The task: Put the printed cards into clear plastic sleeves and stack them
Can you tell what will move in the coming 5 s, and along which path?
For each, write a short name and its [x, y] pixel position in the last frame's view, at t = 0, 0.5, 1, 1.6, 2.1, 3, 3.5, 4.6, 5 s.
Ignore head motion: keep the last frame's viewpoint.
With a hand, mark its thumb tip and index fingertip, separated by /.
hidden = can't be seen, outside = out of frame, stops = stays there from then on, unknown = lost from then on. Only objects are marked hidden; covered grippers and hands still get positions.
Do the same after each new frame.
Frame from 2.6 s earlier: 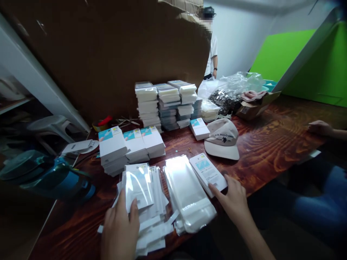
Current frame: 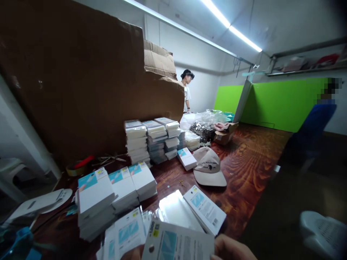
white and blue printed card: hidden hidden [133, 237] [131, 256] [131, 256] [131, 256] [131, 256] hidden hidden
white and blue printed card: [205, 209] [205, 209] [205, 209] [212, 209] outside [199, 255] [204, 259] [140, 249] [140, 249]
clear plastic sleeve: hidden hidden [132, 237] [131, 256] [131, 256] [131, 256] [131, 256] hidden hidden
clear plastic sleeve: hidden hidden [189, 231] [191, 229] [186, 241] [197, 255] [200, 256] [140, 249] [140, 249]

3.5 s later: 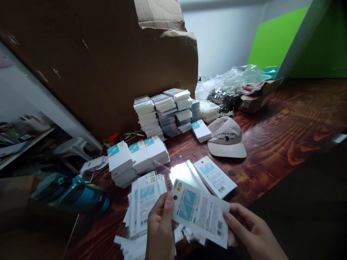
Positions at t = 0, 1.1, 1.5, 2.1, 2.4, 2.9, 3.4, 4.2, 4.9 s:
white and blue printed card: [200, 212] [152, 197] [152, 197] [152, 197] [152, 197] [152, 197] [152, 197] [152, 197] hidden
white and blue printed card: [215, 176] [215, 176] [215, 176] [215, 176] [220, 173] [219, 216] [211, 203] [192, 207] [149, 193]
clear plastic sleeve: [195, 210] [152, 197] [152, 197] [152, 197] [152, 197] [152, 197] [152, 197] [152, 197] hidden
clear plastic sleeve: hidden [197, 195] [197, 195] [197, 195] [195, 193] [187, 197] [200, 202] [191, 207] [149, 193]
left hand: [174, 193]/[174, 193] [186, 192]/[178, 181] [185, 193]/[182, 183] [183, 191]/[183, 185] [181, 187]/[180, 177] [175, 185]/[162, 179] [178, 195]/[181, 192] [179, 197]/[182, 196] [162, 195]/[150, 184]
right hand: [223, 213]/[218, 218] [222, 183]/[229, 176] [224, 180]/[232, 175] [230, 180]/[234, 178] [242, 180]/[240, 180] [232, 195]/[229, 197] [230, 195]/[231, 196] [210, 220]/[210, 227] [223, 189]/[234, 178]

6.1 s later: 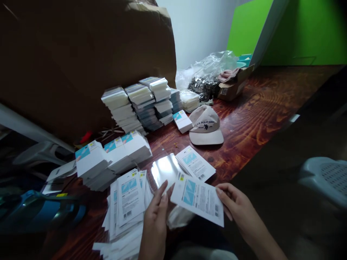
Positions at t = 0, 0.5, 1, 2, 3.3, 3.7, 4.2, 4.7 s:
white and blue printed card: [198, 199] [206, 218] [195, 206] [174, 201] [131, 197] stops
white and blue printed card: [196, 164] [196, 164] [196, 164] [196, 164] [196, 164] [200, 162] [199, 161] [208, 228]
clear plastic sleeve: [173, 191] [175, 207] [189, 203] [176, 201] [131, 197] stops
clear plastic sleeve: hidden hidden hidden hidden [179, 188] [179, 188] [179, 188] [165, 180]
left hand: [170, 193]/[165, 182] [160, 201]/[167, 191] [172, 214]/[180, 207] [155, 194]/[156, 188] [126, 207]/[111, 203] [172, 190]/[166, 179] [170, 188]/[169, 179] [163, 189]/[158, 176]
right hand: [214, 188]/[214, 193] [217, 196]/[215, 198] [215, 194]/[216, 191] [198, 199]/[200, 205] [199, 173]/[210, 164] [209, 170]/[215, 161] [207, 168]/[213, 163] [219, 194]/[216, 196]

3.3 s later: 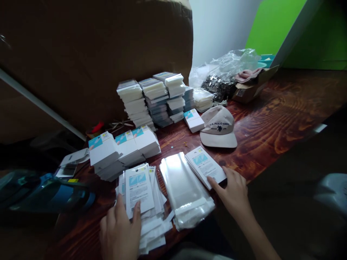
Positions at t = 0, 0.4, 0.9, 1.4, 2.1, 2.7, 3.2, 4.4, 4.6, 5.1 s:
white and blue printed card: [205, 166] [213, 163] [211, 162] [222, 234] [207, 207] [185, 214] [175, 211] [163, 189] [136, 188] [141, 185]
clear plastic sleeve: [185, 188] [185, 188] [185, 188] [175, 177] [182, 194] [179, 207] [178, 210] [165, 192] [137, 187] [141, 185]
left hand: [135, 200]/[120, 194] [181, 188]/[175, 177] [179, 186]/[178, 177] [175, 187]/[170, 173] [176, 207]/[175, 194] [148, 204]/[154, 191] [171, 211]/[178, 202] unknown
right hand: [211, 175]/[222, 166] [222, 173]/[229, 164] [220, 171]/[226, 166] [236, 201]/[230, 202] [220, 193]/[219, 192] [208, 200]/[207, 199] [204, 204]/[206, 202] [201, 207]/[196, 211] [212, 177]/[220, 168] [221, 169]/[223, 164]

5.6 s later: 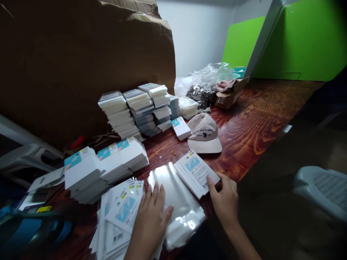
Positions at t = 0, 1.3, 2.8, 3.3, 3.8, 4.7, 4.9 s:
white and blue printed card: [126, 206] [118, 215] [110, 231] stops
white and blue printed card: [198, 172] [197, 173] [189, 220] [191, 225] [190, 224] [165, 214] [162, 207]
clear plastic sleeve: [126, 206] [118, 215] [110, 231] stops
clear plastic sleeve: [175, 201] [175, 201] [156, 209] [158, 212] [175, 218] [166, 214] [162, 206]
left hand: [168, 206]/[163, 187] [128, 216]/[119, 199] [147, 205]/[150, 193] [146, 209]/[150, 204] [148, 215]/[150, 213] [136, 216]/[141, 209] [150, 221]/[159, 215]
right hand: [209, 178]/[213, 175] [208, 178]/[212, 176] [205, 206]/[202, 204] [204, 208]/[202, 206] [205, 208]/[203, 204] [187, 224]/[188, 229] [181, 222]/[182, 222]

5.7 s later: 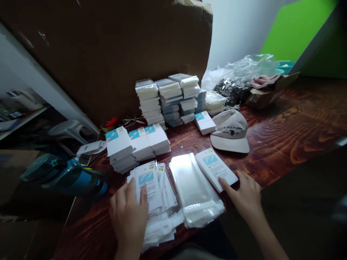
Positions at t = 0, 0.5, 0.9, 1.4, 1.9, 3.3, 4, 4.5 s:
white and blue printed card: [216, 168] [223, 163] [222, 164] [229, 184] [207, 212] [180, 202] [176, 188] [145, 184]
clear plastic sleeve: [195, 188] [195, 188] [195, 188] [176, 180] [172, 193] [180, 195] [179, 188] [145, 184]
left hand: [145, 186]/[136, 178] [188, 185]/[182, 172] [188, 182]/[185, 171] [178, 180]/[163, 166] [162, 192]/[158, 179] [161, 198]/[162, 192] [178, 197]/[183, 196] [138, 187]/[131, 180]
right hand: [222, 176]/[234, 171] [235, 173]/[237, 168] [236, 172]/[237, 169] [249, 184]/[241, 182] [226, 197]/[221, 198] [205, 201]/[203, 197] [197, 204]/[195, 212] [220, 181]/[227, 175]

